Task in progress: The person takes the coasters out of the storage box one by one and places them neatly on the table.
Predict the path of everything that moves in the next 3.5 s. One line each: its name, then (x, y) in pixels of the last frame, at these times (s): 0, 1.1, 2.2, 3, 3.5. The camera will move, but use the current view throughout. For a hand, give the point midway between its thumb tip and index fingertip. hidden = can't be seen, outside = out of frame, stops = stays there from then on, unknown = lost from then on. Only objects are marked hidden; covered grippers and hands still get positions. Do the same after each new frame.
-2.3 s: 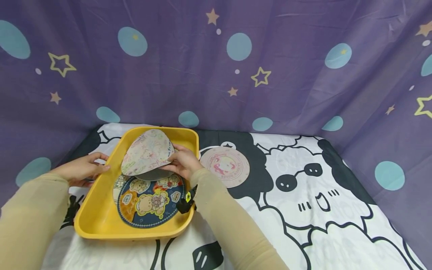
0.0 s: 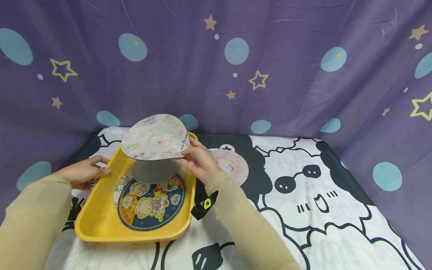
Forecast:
round coaster with pastel doodles: (156, 138) (178, 146) (211, 151) (231, 151) (248, 147)
right hand: (179, 143) (202, 153) (233, 161) (250, 161) (265, 158)

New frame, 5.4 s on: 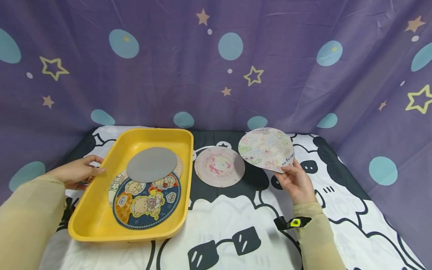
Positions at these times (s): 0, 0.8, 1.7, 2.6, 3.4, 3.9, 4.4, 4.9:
round coaster with pastel doodles: (266, 149) (268, 156) (270, 160) (268, 164) stops
right hand: (280, 160) (281, 166) (283, 169) (281, 173) (281, 173) (283, 172) (286, 173) (289, 172)

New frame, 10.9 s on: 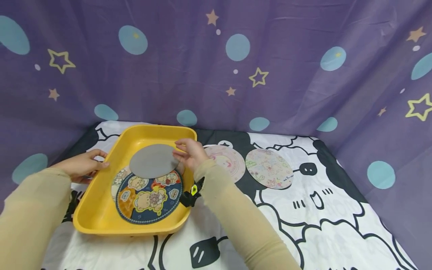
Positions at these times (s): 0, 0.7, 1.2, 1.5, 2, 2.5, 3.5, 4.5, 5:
right hand: (171, 141) (174, 142) (167, 146) (170, 147) (170, 146) (170, 146) (164, 155) (161, 157) (160, 156)

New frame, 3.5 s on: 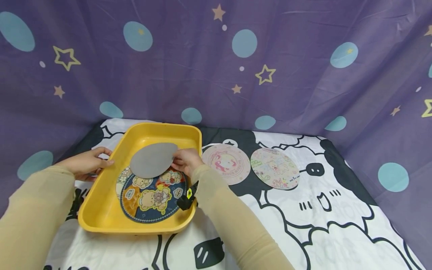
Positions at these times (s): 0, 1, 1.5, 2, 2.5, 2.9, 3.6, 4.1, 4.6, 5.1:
plain gray round coaster: (154, 160) (153, 161) (152, 159) (152, 154) (148, 150) (147, 144) (158, 135) (167, 137) (180, 140) (192, 143)
right hand: (168, 154) (165, 156) (164, 155) (163, 153) (162, 152) (165, 148) (177, 142) (187, 145) (198, 150) (208, 155)

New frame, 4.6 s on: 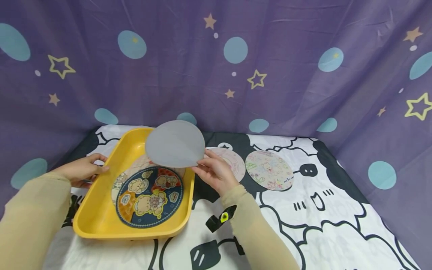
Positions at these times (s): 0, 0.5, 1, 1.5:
plain gray round coaster: (175, 144) (186, 146) (199, 147) (211, 145)
right hand: (193, 153) (203, 158) (214, 158) (226, 158)

